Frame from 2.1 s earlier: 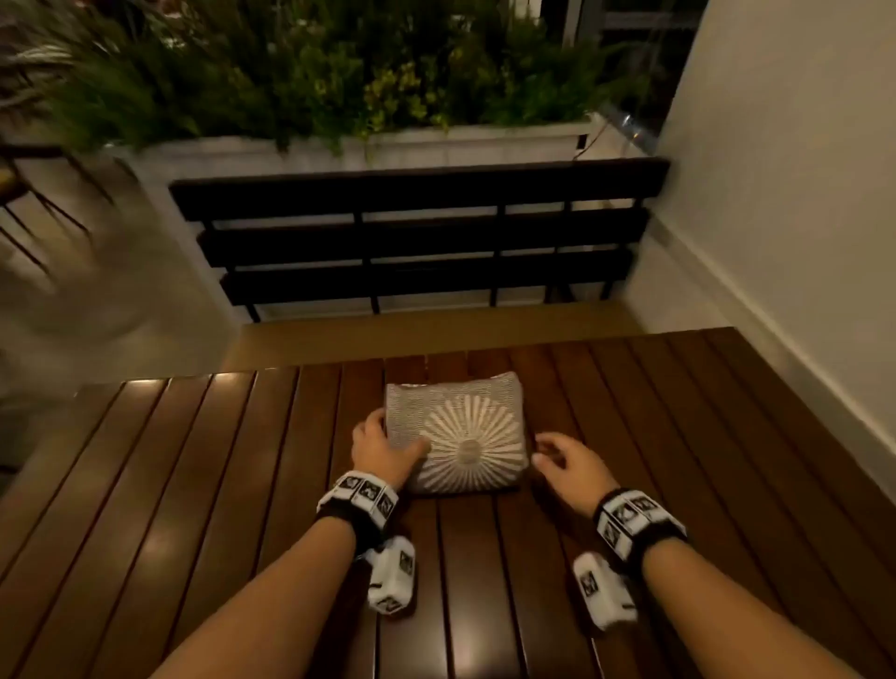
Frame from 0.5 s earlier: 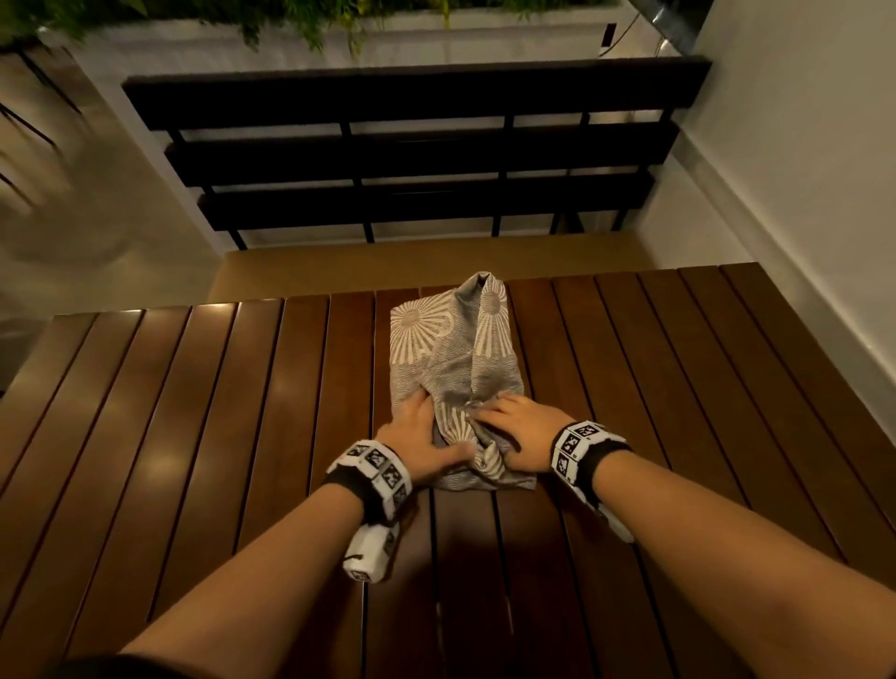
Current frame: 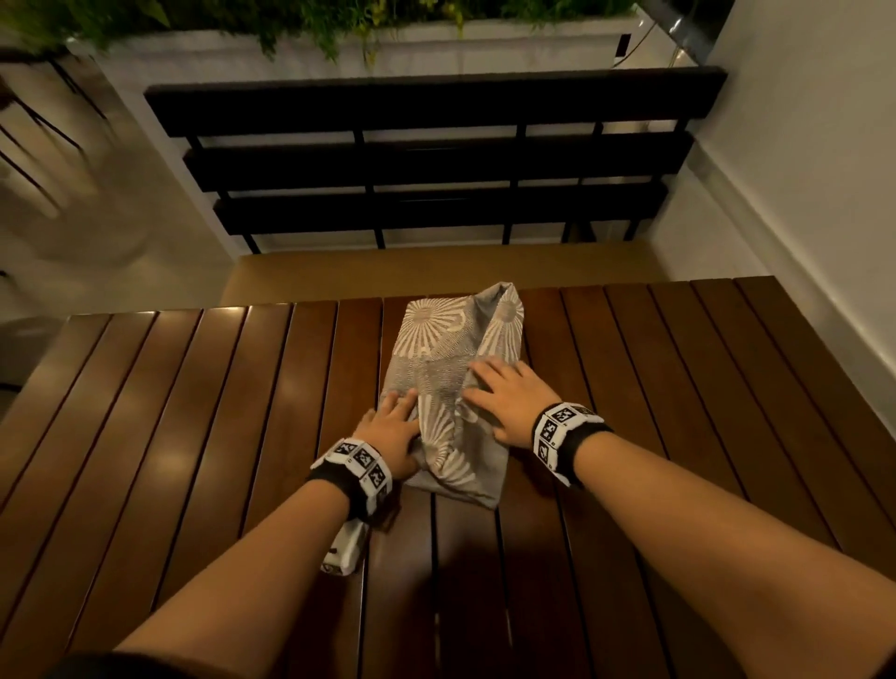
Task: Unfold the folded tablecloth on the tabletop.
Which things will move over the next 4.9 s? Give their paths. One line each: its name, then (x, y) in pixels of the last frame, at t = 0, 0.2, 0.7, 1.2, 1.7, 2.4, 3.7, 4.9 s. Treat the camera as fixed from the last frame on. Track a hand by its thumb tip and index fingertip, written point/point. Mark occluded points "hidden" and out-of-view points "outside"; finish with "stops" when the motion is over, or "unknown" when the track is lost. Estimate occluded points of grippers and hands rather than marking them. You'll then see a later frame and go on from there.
grey tablecloth with white sunburst pattern: (454, 389) (448, 385) (433, 379) (440, 376) (444, 432) (444, 439) (453, 453) (449, 434)
left hand: (416, 464)/(428, 410) (444, 429)/(431, 416) (391, 410)/(402, 371) (406, 390)/(419, 388) (385, 540)/(393, 532) (418, 508)/(403, 450) (404, 410)/(389, 404) (418, 403)/(409, 350)
right hand: (489, 428)/(464, 387) (468, 431)/(449, 378) (475, 414)/(453, 342) (501, 415)/(500, 408) (493, 506)/(498, 496) (459, 506)/(440, 440) (510, 396)/(527, 371) (495, 393)/(463, 353)

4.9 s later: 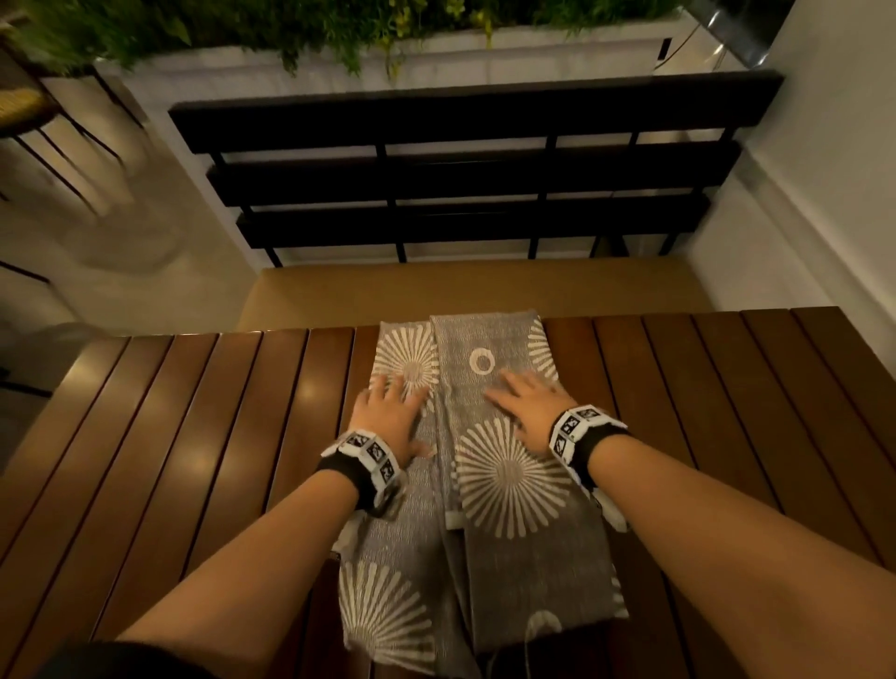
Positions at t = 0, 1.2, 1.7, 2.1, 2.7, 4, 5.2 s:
grey tablecloth with white sunburst pattern: (469, 483) (481, 446) (493, 448) (502, 545) (498, 617) (508, 549) (515, 523)
left hand: (435, 448)/(427, 388) (418, 466)/(411, 426) (415, 504)/(418, 487) outside/(428, 670) outside (396, 420)/(379, 429) (430, 439)/(430, 433)
right hand: (520, 438)/(485, 391) (563, 468)/(538, 379) (578, 491)/(585, 499) outside outside (569, 416)/(620, 408) (586, 408)/(579, 407)

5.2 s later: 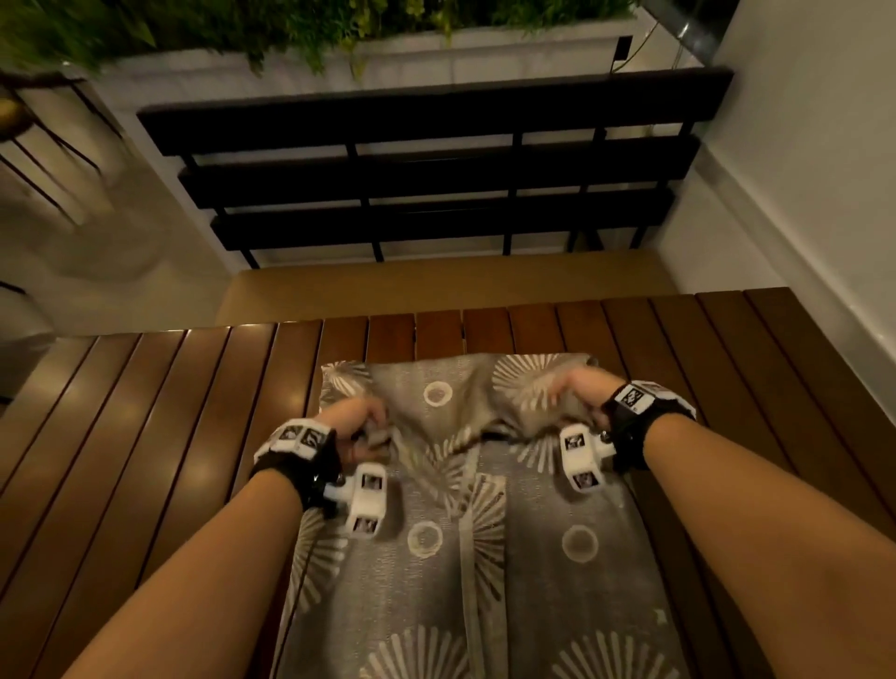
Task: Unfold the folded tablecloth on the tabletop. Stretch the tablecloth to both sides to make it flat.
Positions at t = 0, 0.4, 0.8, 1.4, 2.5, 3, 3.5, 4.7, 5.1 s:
grey tablecloth with white sunburst pattern: (470, 497) (470, 470) (471, 476) (476, 494) (457, 516) (374, 558) (253, 565) (249, 605) (245, 631)
left hand: (388, 420)/(389, 414) (366, 297)/(395, 311) (475, 515)/(449, 431) (502, 533)/(459, 459) (440, 569)/(425, 486) (230, 635)/(229, 631) (74, 642)/(59, 617) outside outside
right hand: (541, 386)/(536, 386) (557, 304)/(542, 316) (498, 458)/(505, 391) (494, 461)/(502, 431) (421, 363)/(438, 331) (297, 341)/(298, 345) (141, 406)/(157, 386) (97, 670)/(43, 665) (83, 557)/(83, 545)

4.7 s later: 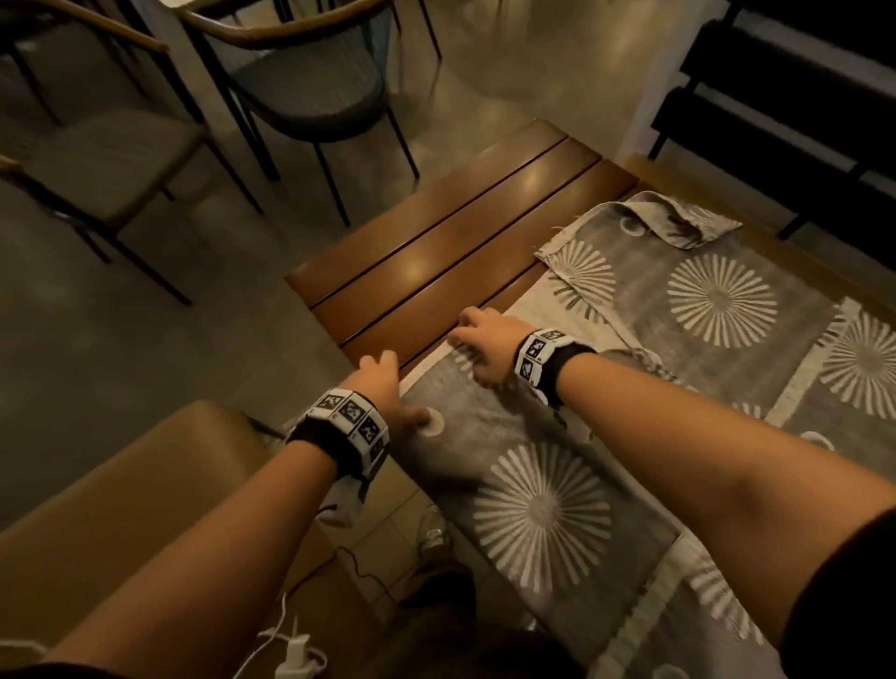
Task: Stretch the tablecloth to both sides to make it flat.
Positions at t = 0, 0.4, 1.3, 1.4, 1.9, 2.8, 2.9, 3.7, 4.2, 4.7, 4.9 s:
grey tablecloth with white sunburst pattern: (644, 448) (630, 459) (652, 473) (649, 474) (695, 441) (704, 430) (700, 424) (685, 425) (687, 447) (729, 459) (767, 475)
left hand: (436, 416)/(396, 372) (397, 411)/(379, 394) (459, 407)/(445, 364) (449, 391)/(421, 356) (570, 342)/(570, 301) (698, 207)/(679, 205) (691, 180)/(677, 185) (584, 249)/(567, 243) (559, 263)/(543, 261) (776, 339)/(780, 332) (871, 411)/(842, 398)
right hand: (478, 373)/(451, 339) (519, 297)/(514, 287) (510, 341)/(508, 304) (529, 335)/(528, 299) (641, 310)/(648, 281) (637, 300)/(660, 262) (637, 304)/(655, 264) (599, 314)/(614, 297) (611, 335)/(612, 333) (741, 410)/(766, 411) (719, 513)/(763, 478)

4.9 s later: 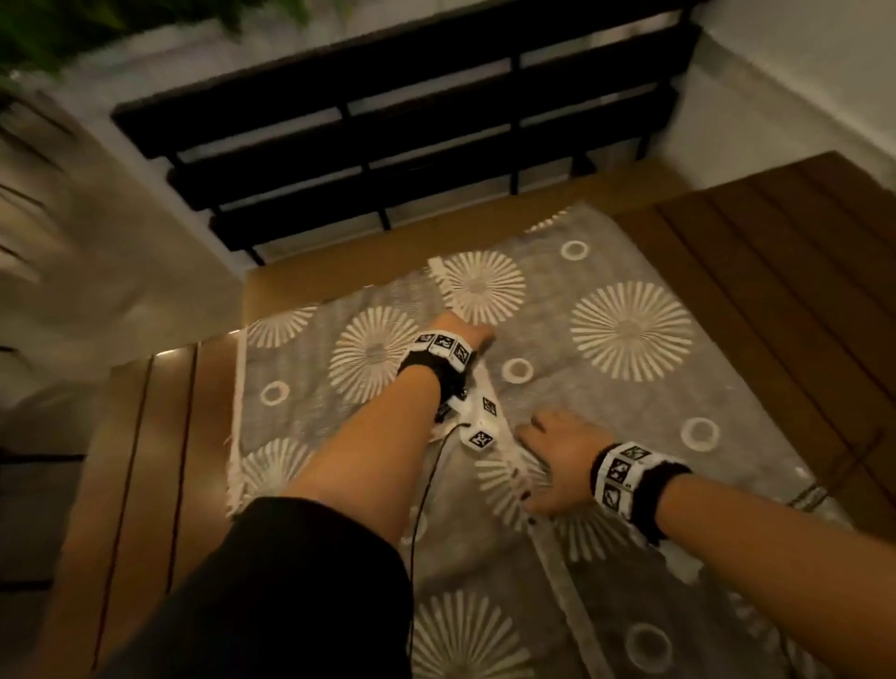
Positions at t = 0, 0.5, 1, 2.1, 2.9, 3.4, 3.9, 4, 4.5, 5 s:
grey tablecloth with white sunburst pattern: (511, 434) (516, 457) (561, 433) (774, 366) (748, 314) (736, 375) (664, 386) (645, 389) (615, 418) (604, 403)
left hand: (497, 334)/(480, 344) (511, 334)/(496, 326) (570, 279)/(546, 296) outside outside/(895, 273) (778, 321)/(808, 280) (800, 376)/(765, 345) (726, 400)/(694, 375) (552, 483)/(502, 416) (572, 483)/(526, 390)
right hand: (521, 502)/(515, 431) (541, 477)/(528, 426) (668, 460)/(643, 414) outside outside outside outside/(864, 383) (859, 427)/(820, 390) (682, 468)/(672, 388) (677, 458)/(651, 356)

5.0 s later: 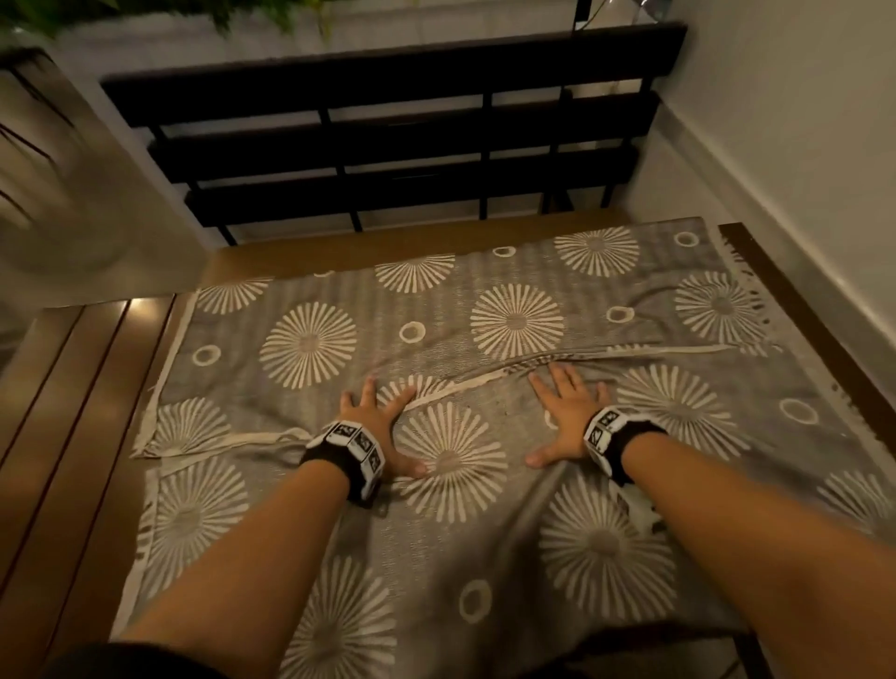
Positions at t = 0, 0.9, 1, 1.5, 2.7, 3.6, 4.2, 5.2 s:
grey tablecloth with white sunburst pattern: (476, 409) (426, 445) (424, 442) (444, 446) (450, 452) (437, 461) (435, 439) (446, 451)
left hand: (426, 474)/(413, 387) (369, 449)/(346, 405) (376, 457)/(339, 405) (415, 494)/(357, 436) (421, 456)/(412, 392) (462, 475)/(428, 404) (643, 526)/(657, 493) (740, 576)/(751, 560)
right hand: (526, 467)/(533, 375) (493, 402)/(512, 359) (489, 411)/(510, 362) (492, 377)/(505, 340) (510, 466)/(495, 408) (477, 574)/(451, 492) (688, 556)/(712, 508) (778, 651)/(778, 651)

